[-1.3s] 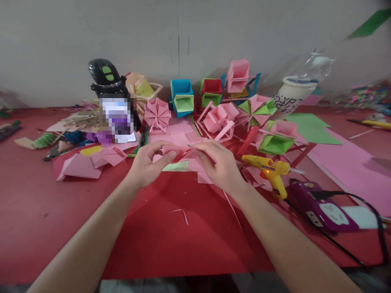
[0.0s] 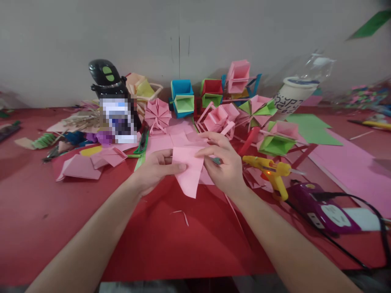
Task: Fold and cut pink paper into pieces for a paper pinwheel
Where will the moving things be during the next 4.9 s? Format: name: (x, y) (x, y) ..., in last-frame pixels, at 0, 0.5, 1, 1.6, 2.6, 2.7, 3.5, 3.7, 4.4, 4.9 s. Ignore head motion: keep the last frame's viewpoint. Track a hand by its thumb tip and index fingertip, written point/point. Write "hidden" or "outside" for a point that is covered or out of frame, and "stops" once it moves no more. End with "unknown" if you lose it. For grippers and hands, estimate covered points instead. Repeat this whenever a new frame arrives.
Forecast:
creased pink paper square: (188, 168) (184, 161) (182, 154) (182, 150) (183, 165) (183, 165) (183, 172) (184, 173) (185, 178) (179, 172)
left hand: (189, 167)/(191, 154) (184, 158)/(184, 152) (183, 157)/(182, 154) (189, 163)/(189, 151) (185, 164)/(180, 155) (185, 165)/(181, 155) (188, 167)/(187, 165) (187, 165)/(185, 167) (183, 170)/(183, 173) (178, 159)/(179, 163)
right hand: (203, 154)/(194, 157) (196, 166)/(181, 160) (191, 169)/(180, 164) (195, 159)/(200, 153) (189, 158)/(191, 166) (189, 158)/(191, 166) (187, 163)/(189, 169) (185, 165)/(189, 169) (187, 169)/(191, 172) (182, 175)/(184, 164)

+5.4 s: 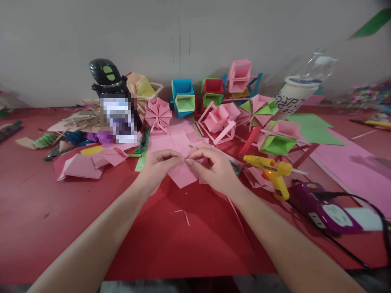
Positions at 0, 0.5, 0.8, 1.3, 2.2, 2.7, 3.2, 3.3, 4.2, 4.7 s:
right hand: (188, 161)/(189, 165) (189, 159)/(190, 163) (190, 159)/(190, 161) (190, 158)/(191, 160) (186, 166)/(188, 166) (186, 164)/(190, 166) (186, 164)/(190, 166) (186, 164)/(190, 167) (190, 163)/(192, 166) (192, 155)/(196, 145)

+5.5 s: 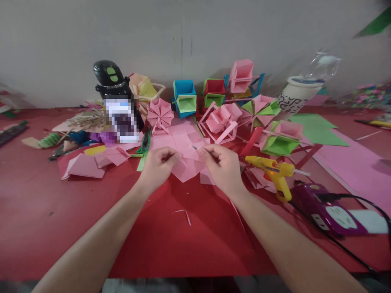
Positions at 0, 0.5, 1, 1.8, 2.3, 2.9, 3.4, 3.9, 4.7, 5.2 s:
creased pink paper square: (187, 164) (189, 167) (193, 167) (192, 173) (189, 171) (187, 167) stops
left hand: (182, 155)/(180, 161) (181, 157)/(181, 164) (184, 160)/(179, 167) (193, 161)/(173, 170) (188, 158)/(169, 168) (184, 156)/(164, 166) (183, 154)/(164, 164) (182, 154)/(162, 163) (187, 157)/(164, 164) (185, 157)/(165, 166)
right hand: (200, 150)/(199, 155) (202, 150)/(200, 154) (202, 151)/(200, 155) (199, 154)/(196, 156) (190, 158)/(202, 166) (192, 155)/(199, 165) (194, 152)/(199, 161) (195, 150)/(199, 162) (192, 155)/(203, 168) (193, 155)/(201, 167)

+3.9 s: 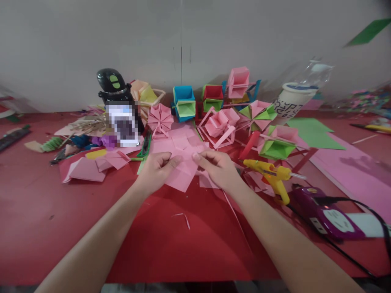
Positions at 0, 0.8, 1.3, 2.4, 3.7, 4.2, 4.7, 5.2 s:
creased pink paper square: (185, 168) (186, 169) (186, 170) (185, 185) (178, 166) (176, 166) (177, 167) (183, 164)
left hand: (181, 157)/(161, 167) (186, 161)/(164, 168) (184, 161)/(165, 170) (191, 170)/(175, 180) (174, 152)/(167, 163) (175, 153)/(167, 162) (179, 157)/(169, 160) (183, 163)/(180, 158)
right hand: (194, 154)/(198, 165) (191, 159)/(201, 171) (192, 159)/(200, 171) (187, 165)/(190, 168) (177, 189)/(179, 153) (178, 184)/(175, 173) (180, 180)/(177, 178) (181, 176)/(190, 179)

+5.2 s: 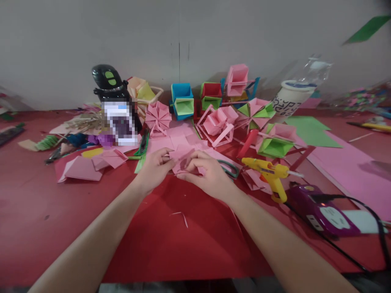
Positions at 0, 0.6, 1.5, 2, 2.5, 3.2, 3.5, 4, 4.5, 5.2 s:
creased pink paper square: (180, 163) (182, 163) (184, 165) (185, 166) (186, 169) (187, 166) (186, 166) (185, 164) (186, 164) (185, 157)
left hand: (181, 162)/(178, 157) (179, 162)/(179, 149) (182, 160)/(186, 160) (180, 171)/(186, 158) (178, 175)/(188, 159) (181, 170)/(186, 147) (180, 170)/(187, 153) (186, 169)/(191, 156) (184, 169)/(191, 158) (176, 156)/(178, 145)
right hand: (179, 175)/(188, 177) (181, 171)/(190, 176) (185, 163)/(191, 172) (188, 162)/(191, 172) (186, 160)/(192, 171) (191, 165)/(185, 165) (191, 166)/(189, 164) (189, 164)/(186, 165) (189, 164)/(185, 165) (189, 163)/(194, 147)

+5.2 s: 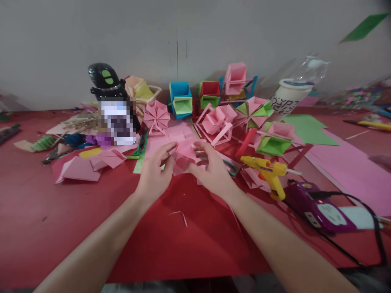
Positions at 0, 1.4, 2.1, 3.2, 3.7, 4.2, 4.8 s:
left hand: (175, 155)/(177, 144) (182, 160)/(181, 166) (178, 157)/(178, 165) (179, 152)/(179, 158) (175, 149)/(176, 151) (179, 158)/(180, 164) (178, 155)/(181, 152)
right hand: (189, 162)/(193, 146) (186, 160)/(191, 160) (188, 162)/(186, 166) (180, 173)/(189, 173) (188, 158)/(191, 149) (193, 156)/(194, 151) (190, 161)/(190, 162)

